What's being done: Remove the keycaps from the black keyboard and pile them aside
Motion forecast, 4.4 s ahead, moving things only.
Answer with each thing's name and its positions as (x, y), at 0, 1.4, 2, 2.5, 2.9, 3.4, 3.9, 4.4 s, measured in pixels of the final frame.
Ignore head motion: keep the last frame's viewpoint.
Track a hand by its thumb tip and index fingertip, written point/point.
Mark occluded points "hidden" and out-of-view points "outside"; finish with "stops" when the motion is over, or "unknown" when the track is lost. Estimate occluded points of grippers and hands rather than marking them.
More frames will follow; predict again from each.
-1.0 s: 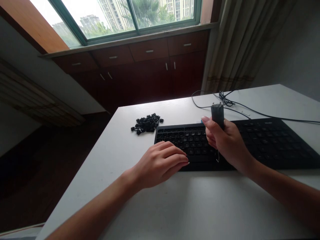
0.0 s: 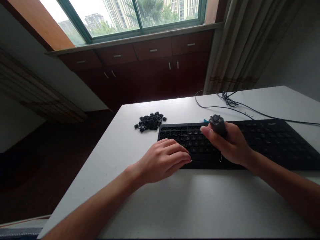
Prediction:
dark gray keycap puller: (219, 128) (211, 144) (226, 125) (235, 122) (237, 123) (236, 127) (230, 125) (217, 124)
left hand: (189, 161)/(192, 159) (187, 165)/(190, 163) (220, 164)/(219, 157) (215, 163)/(215, 159) (214, 162)/(213, 159) (215, 162)/(213, 160) (218, 164)/(213, 157) (222, 165)/(209, 152)
right hand: (204, 131)/(216, 140) (201, 142)/(214, 146) (208, 119)/(221, 137) (214, 116)/(228, 134) (217, 115)/(229, 135) (218, 117)/(228, 138) (214, 121)/(220, 134) (206, 125)/(209, 132)

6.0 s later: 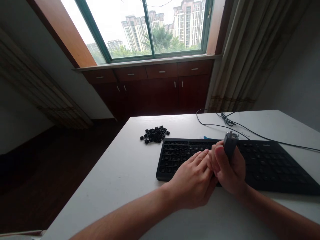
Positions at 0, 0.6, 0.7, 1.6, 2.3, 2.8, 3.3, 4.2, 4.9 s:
dark gray keycap puller: (228, 150) (222, 139) (224, 140) (230, 150) (229, 150) (220, 145) (218, 146) (203, 151) (194, 155)
left hand: (219, 181)/(220, 160) (219, 182)/(217, 165) (216, 180)/(216, 167) (214, 176)/(213, 171) (220, 183)/(216, 157) (217, 181)/(217, 168) (218, 175)/(216, 169) (214, 184)/(207, 150) (204, 177)/(206, 152)
right hand: (217, 149)/(215, 155) (213, 135)/(218, 153) (212, 135)/(218, 151) (217, 144)/(223, 157) (215, 145)/(219, 157) (208, 141)/(214, 156) (207, 152)/(208, 149) (196, 157)/(196, 161) (195, 160)/(189, 152)

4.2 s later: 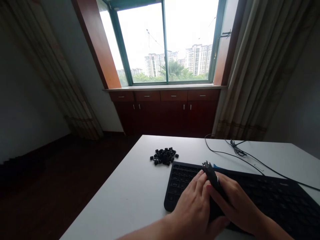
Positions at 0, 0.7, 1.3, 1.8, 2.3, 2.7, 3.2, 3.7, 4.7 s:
dark gray keycap puller: (215, 181) (207, 184) (209, 177) (212, 171) (219, 171) (217, 174) (212, 179) (225, 183) (221, 181)
left hand: (229, 224)/(219, 181) (217, 213)/(217, 183) (225, 227)/(218, 183) (229, 221)/(225, 191) (222, 211)/(224, 204) (221, 215)/(218, 204) (219, 215)/(218, 203) (203, 210)/(209, 205) (213, 214)/(212, 203)
right hand: (208, 187)/(208, 192) (208, 190)/(201, 180) (208, 190)/(201, 183) (212, 175)/(205, 177) (215, 173)/(216, 183) (217, 180)/(219, 189) (215, 191)/(219, 196) (223, 206)/(220, 200) (211, 186)/(213, 190)

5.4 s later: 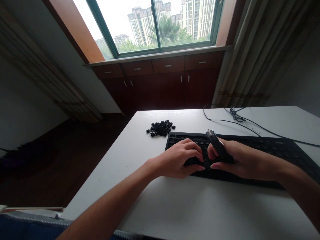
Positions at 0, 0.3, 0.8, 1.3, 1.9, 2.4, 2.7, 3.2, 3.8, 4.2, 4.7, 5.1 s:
dark gray keycap puller: (218, 147) (219, 147) (214, 149) (215, 144) (209, 141) (219, 142) (219, 139) (214, 135) (217, 134) (220, 133) (224, 130) (222, 130)
left hand: (205, 171)/(205, 164) (205, 172)/(205, 165) (209, 173)/(209, 164) (208, 174)/(209, 164) (212, 180)/(212, 153) (210, 171)/(214, 161) (209, 172)/(210, 162) (207, 170)/(204, 162) (193, 140)/(197, 146) (197, 167)/(200, 159) (195, 161)/(198, 156) (195, 164)/(198, 160)
right hand: (213, 166)/(212, 159) (211, 168)/(213, 161) (209, 165)/(210, 162) (212, 160)/(209, 159) (201, 151)/(207, 157) (208, 147)/(211, 154) (209, 142)/(213, 154) (207, 136)/(213, 152) (210, 133)/(215, 149) (214, 130)/(217, 147) (217, 129)/(218, 141) (215, 129)/(220, 144)

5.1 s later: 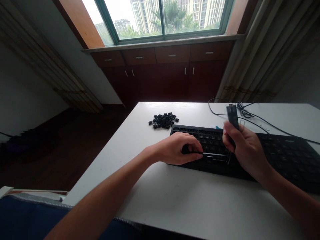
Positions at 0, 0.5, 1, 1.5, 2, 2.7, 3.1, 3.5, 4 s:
dark gray keycap puller: (233, 125) (226, 144) (224, 146) (232, 138) (233, 130) (228, 128) (238, 129) (237, 132) (234, 136)
long black space bar keycap: (210, 155) (202, 167) (205, 187) (205, 187) (211, 195) (168, 119) (160, 124) hidden hidden
left hand: (201, 158)/(203, 155) (202, 163)/(204, 157) (203, 176)/(203, 161) (208, 197)/(199, 179) (207, 201)/(198, 194) (171, 126)/(174, 119) (165, 125)/(166, 122) (176, 138)/(170, 146) (168, 112)/(166, 138)
right hand: (225, 123)/(229, 139) (224, 167)/(227, 158) (223, 167)/(228, 161) (224, 154)/(232, 153) (221, 141)/(234, 143) (217, 143)/(224, 142) (220, 138)/(225, 137) (217, 140)/(220, 136) (218, 141)/(225, 142)

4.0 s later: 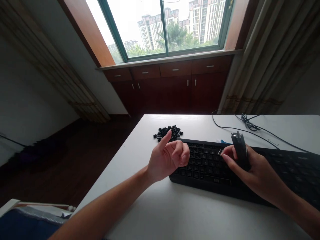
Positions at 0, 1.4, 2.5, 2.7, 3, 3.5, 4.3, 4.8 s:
dark gray keycap puller: (241, 153) (245, 164) (251, 155) (250, 156) (263, 149) (253, 157) (241, 166) (241, 166)
left hand: (174, 130)/(172, 156) (211, 190)/(217, 183) (209, 199)/(214, 195) (209, 199)/(213, 191) stops
right hand: (224, 158)/(232, 159) (238, 161)/(230, 170) (240, 154)/(241, 173) (237, 156)/(240, 175) (249, 148)/(251, 169) unknown

